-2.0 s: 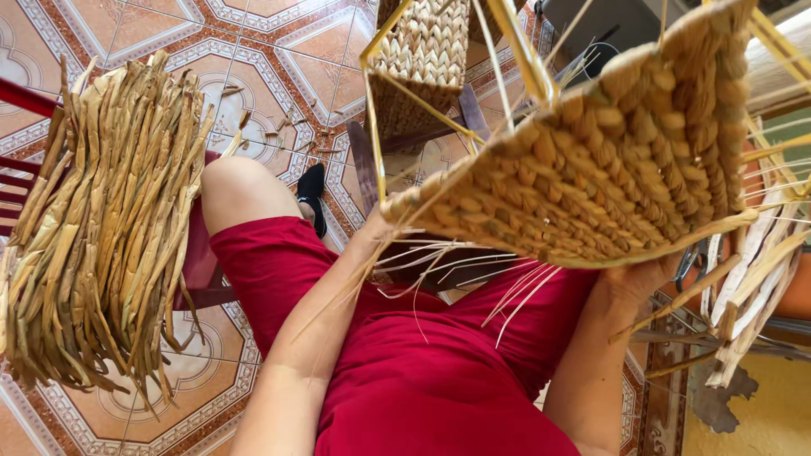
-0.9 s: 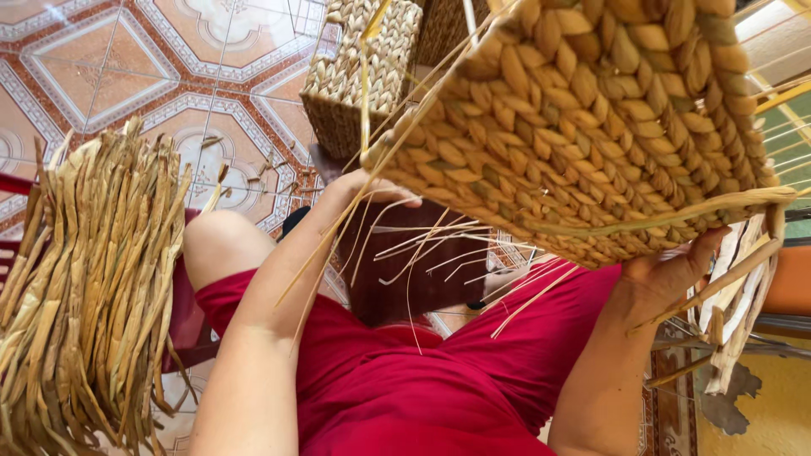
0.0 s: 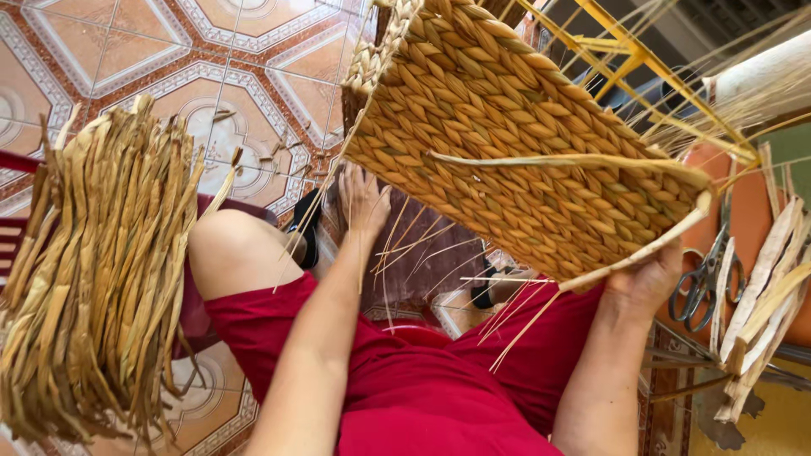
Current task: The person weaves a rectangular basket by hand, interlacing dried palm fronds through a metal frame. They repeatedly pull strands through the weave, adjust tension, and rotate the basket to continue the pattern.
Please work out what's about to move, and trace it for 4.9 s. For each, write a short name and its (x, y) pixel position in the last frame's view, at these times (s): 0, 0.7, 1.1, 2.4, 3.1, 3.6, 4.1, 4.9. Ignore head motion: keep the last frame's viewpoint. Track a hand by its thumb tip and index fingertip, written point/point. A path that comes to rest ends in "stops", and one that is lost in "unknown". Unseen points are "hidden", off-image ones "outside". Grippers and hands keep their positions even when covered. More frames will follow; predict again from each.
partly woven basket on yellow metal frame: (532, 146) (520, 158) (486, 177) (425, 224) (434, 231) (423, 223) (416, 226) (400, 239)
small woven box with handle cutout: (367, 70) (367, 70) (367, 70) (367, 70) (415, 59) (406, 76) (392, 102) (392, 102)
dark brown low stool: (408, 241) (397, 246) (402, 283) (410, 174) stops
dried weaving strand: (564, 161) (547, 146) (500, 172) (466, 221) (475, 240) (460, 236) (460, 221) (424, 228)
left hand: (394, 184)/(372, 156) (349, 232)/(331, 211) (323, 247)/(298, 216) (135, 249)/(144, 229) (361, 94)/(358, 78) (366, 127)/(371, 134) (309, 121)/(312, 120) (267, 243)/(276, 222)
right hand: (678, 224)/(666, 197) (675, 224)/(660, 203) (632, 226)/(621, 216) (587, 224)/(565, 231) (593, 229)/(578, 221) (585, 222)/(570, 215) (582, 213)/(563, 215) (554, 204)/(540, 208)

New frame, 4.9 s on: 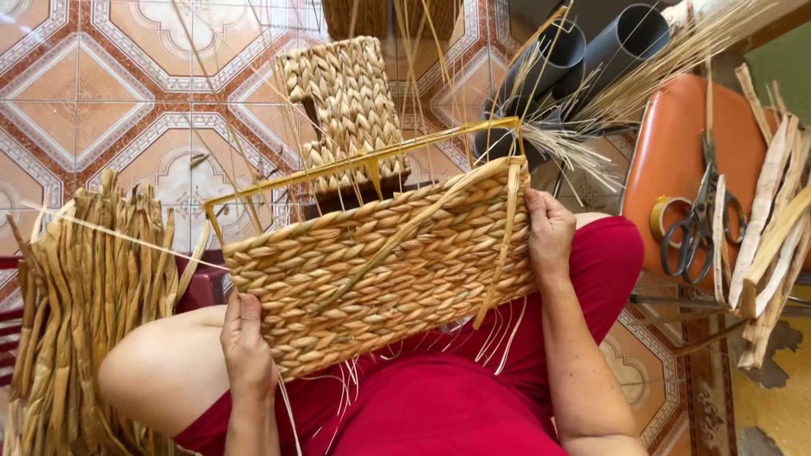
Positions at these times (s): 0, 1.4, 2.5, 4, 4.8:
partly woven basket on yellow metal frame: (378, 253) (381, 241) (393, 228) (385, 229) (384, 232)
dried weaving strand: (399, 237) (468, 182) (510, 125) (475, 163) (468, 122)
left hand: (244, 286)/(252, 260) (477, 236)/(471, 188) (497, 148)/(500, 144) (463, 174)/(466, 172) (478, 132)/(477, 136)
right hand: (531, 186)/(519, 191) (509, 145)/(508, 134) (515, 149)/(511, 140) (483, 163)/(481, 155) (495, 147)/(489, 145)

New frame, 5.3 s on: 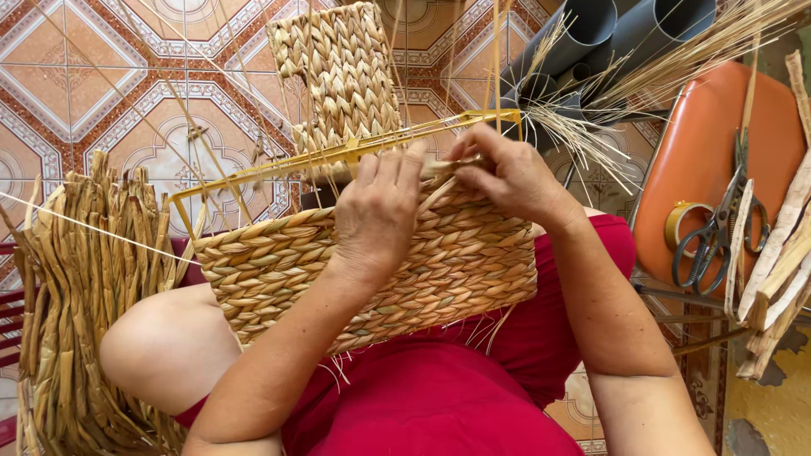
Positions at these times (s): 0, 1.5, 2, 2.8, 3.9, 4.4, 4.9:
dried weaving strand: (441, 167) (408, 234) (410, 228) (416, 223) (420, 188) (375, 102) (397, 178)
left hand: (402, 174)/(415, 137) (413, 181)/(402, 131) (415, 196)/(403, 143) (407, 229)/(397, 177) (401, 207)/(393, 193) (422, 164)/(423, 154) (386, 187)/(374, 167)
right hand: (460, 173)/(459, 156) (441, 167)/(439, 162) (456, 170)/(430, 132) (450, 172)/(438, 136) (434, 170)/(427, 153) (436, 161)/(431, 150) (422, 177)/(411, 166)

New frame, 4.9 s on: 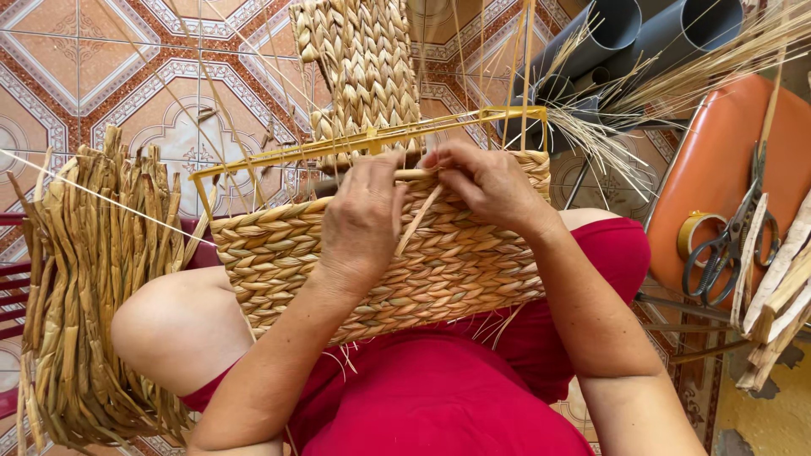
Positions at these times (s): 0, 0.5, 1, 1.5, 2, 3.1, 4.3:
partly woven basket on yellow metal frame: (380, 238) (380, 237) (381, 239) (388, 231) (400, 239) (409, 231) (391, 246)
dried weaving strand: (416, 174) (432, 178) (426, 150) (422, 242) (402, 217) (381, 233) (381, 233)
single dried frond: hidden hidden hidden hidden hidden (138, 268) (25, 404)
left hand: (408, 182)/(399, 160) (414, 204)/(424, 178) (419, 170)/(413, 160) (426, 191)/(422, 177) (379, 214)/(373, 196) (150, 249)/(137, 248) (14, 204)/outside
right hand: (442, 175)/(433, 162) (478, 132)/(470, 141) (440, 169)/(437, 157) (430, 168)/(428, 163) (443, 165)/(446, 141) (511, 194)/(506, 187) (521, 195)/(512, 185)

